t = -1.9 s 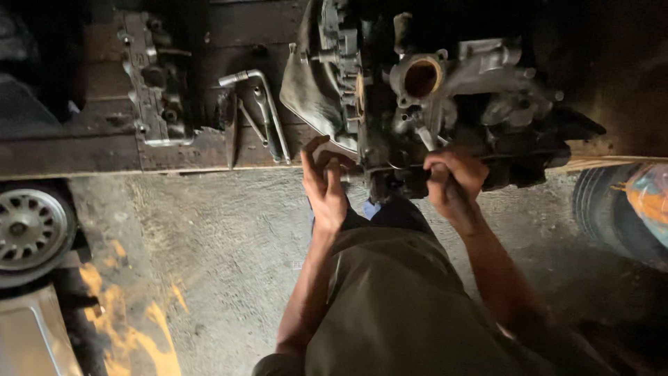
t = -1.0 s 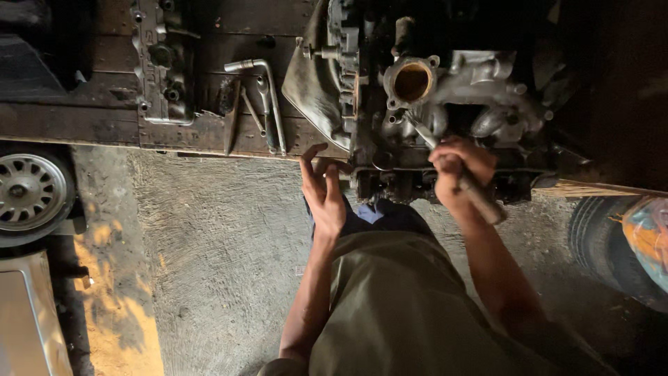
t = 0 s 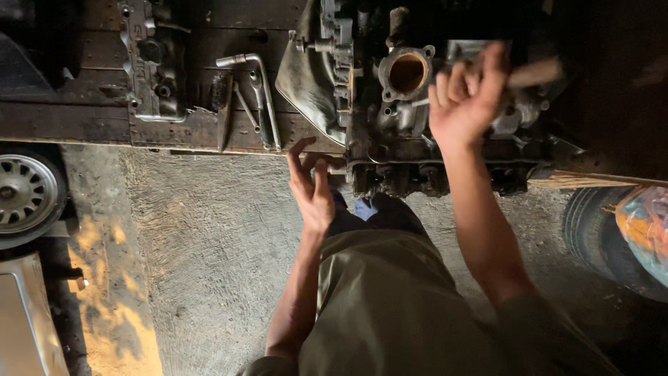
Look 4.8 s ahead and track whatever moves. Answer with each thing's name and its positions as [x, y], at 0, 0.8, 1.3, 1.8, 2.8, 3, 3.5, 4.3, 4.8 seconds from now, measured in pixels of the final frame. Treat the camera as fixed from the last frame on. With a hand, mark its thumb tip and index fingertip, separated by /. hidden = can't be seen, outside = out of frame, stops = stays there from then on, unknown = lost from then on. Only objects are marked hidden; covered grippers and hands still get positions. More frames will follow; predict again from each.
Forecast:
wooden-handled screwdriver: [485, 88] [457, 140] [465, 140] [446, 140] [442, 144] [463, 139] [442, 143] [450, 138] [457, 142]
left hand: [319, 160]/[312, 138] [303, 164]/[290, 141] [310, 158]/[302, 135] [306, 150]/[293, 127] [317, 161]/[304, 138] [313, 164]/[299, 142] [314, 174]/[300, 153] [316, 156]/[304, 134] [307, 159]/[294, 139]
right hand: [498, 59]/[476, 94] [462, 122]/[459, 137] [454, 121]/[451, 141] [424, 123]/[431, 139] [429, 127]/[429, 137] [444, 129]/[447, 142] [428, 128]/[436, 141] [424, 124]/[431, 135] [439, 126]/[447, 135]

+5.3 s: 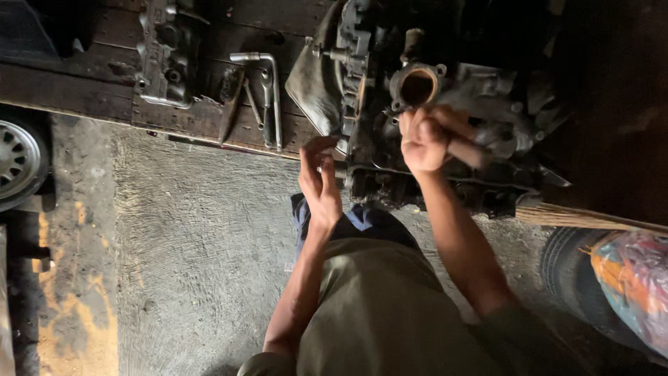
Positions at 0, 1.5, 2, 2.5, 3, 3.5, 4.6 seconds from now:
wooden-handled screwdriver: [444, 139] [462, 176] [464, 146] [443, 202] [399, 232] [395, 234] [405, 190]
left hand: [326, 158]/[326, 136] [295, 162]/[295, 140] [360, 164]/[353, 132] [373, 219]/[378, 207] [350, 224]/[348, 216] [316, 229]/[296, 197] [313, 206]/[302, 178]
right hand: [428, 131]/[432, 132] [449, 165]/[453, 175] [506, 132]/[489, 154] [472, 181]/[464, 203] [432, 241]/[409, 234] [385, 242]/[385, 228] [398, 188]/[399, 189]

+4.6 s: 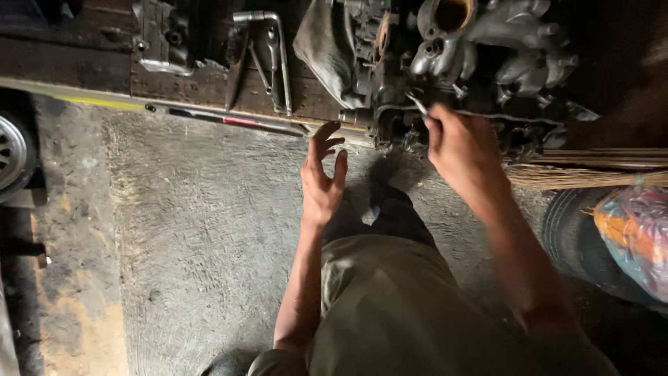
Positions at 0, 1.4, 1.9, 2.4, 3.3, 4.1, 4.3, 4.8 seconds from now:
wooden-handled screwdriver: [438, 125] [443, 124] [449, 123] [454, 137] [438, 122] [494, 124] [475, 118] [499, 113]
left hand: [341, 152]/[329, 121] [346, 146]/[333, 117] [344, 144]/[330, 115] [323, 151]/[310, 124] [331, 150]/[319, 123] [361, 158]/[350, 132] [368, 154]/[352, 124] [383, 152]/[363, 124]
right hand: [431, 123]/[432, 125] [435, 121]/[433, 121] [453, 118]/[454, 123] [466, 138]/[465, 144] [445, 115]/[446, 120] [494, 124]/[498, 125] [487, 120]/[488, 123] [502, 111]/[504, 112]

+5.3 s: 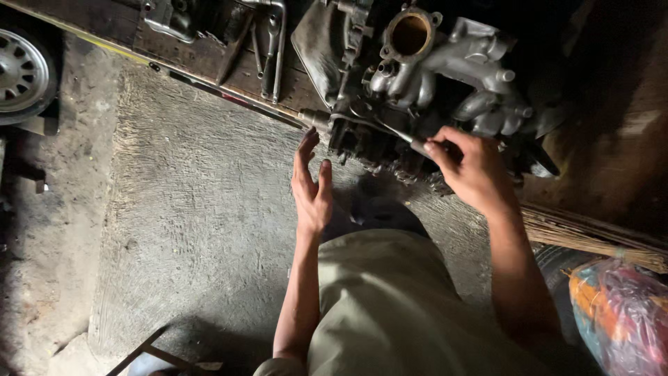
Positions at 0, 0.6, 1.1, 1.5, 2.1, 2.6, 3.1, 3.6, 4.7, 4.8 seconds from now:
wooden-handled screwdriver: [423, 147] [419, 159] [379, 192] [370, 140] [375, 155] [350, 113] [377, 63] [381, 58] [382, 38] [388, 69]
left hand: [326, 160]/[314, 132] [314, 129]/[310, 99] [287, 90]/[301, 63] [293, 84]/[310, 61] [306, 90]/[317, 62] [293, 87]/[304, 59] [286, 74]/[299, 47] [286, 65]/[298, 42] [292, 72]/[306, 50] [295, 73]/[305, 47]
right hand: [432, 148]/[433, 152] [426, 167]/[429, 161] [370, 187]/[388, 182] [363, 137]/[379, 140] [366, 153]/[378, 164] [344, 121]/[358, 108] [397, 27]/[394, 39] [375, 23]/[383, 62] [372, 8]/[378, 26] [379, 30]/[382, 50]

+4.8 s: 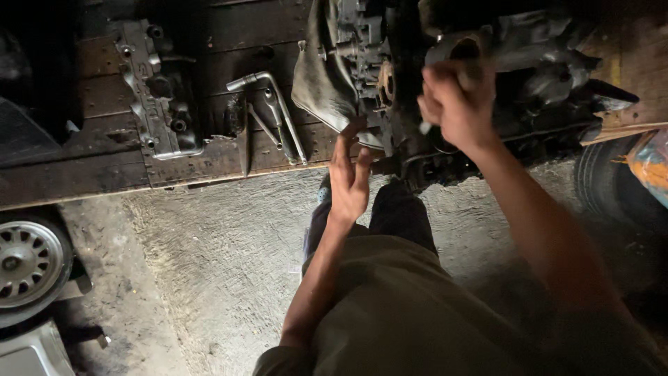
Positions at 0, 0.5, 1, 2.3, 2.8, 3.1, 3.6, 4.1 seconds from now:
wooden-handled screwdriver: [451, 98] [432, 100] [422, 70] [413, 84] [431, 82] [420, 81] [422, 74] [420, 85]
right hand: [425, 69]/[435, 83] [407, 79]/[427, 109] [398, 47]/[413, 62] [376, 68]/[383, 84] [407, 59]/[408, 71] [389, 65]/[391, 75] [390, 55]/[400, 71] [391, 54]/[392, 72]

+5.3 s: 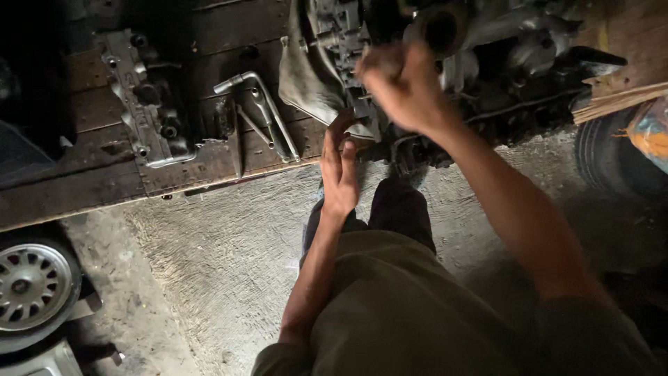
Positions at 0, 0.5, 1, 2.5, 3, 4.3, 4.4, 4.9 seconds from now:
wooden-handled screwdriver: [390, 79] [353, 159] [482, 167] [456, 175] [457, 161] [394, 101] [387, 90] [410, 97]
left hand: [347, 140]/[349, 113] [294, 165]/[301, 135] [269, 167]/[282, 140] [325, 188]/[328, 159] [331, 195]/[332, 165] [331, 209]/[325, 182] [329, 216]/[322, 188] [330, 196]/[326, 164]
right hand: [366, 65]/[369, 84] [340, 159]/[347, 150] [481, 156]/[476, 155] [431, 174]/[421, 159] [426, 156]/[414, 152] [386, 117]/[409, 112] [383, 103]/[407, 97] [396, 109]/[418, 105]

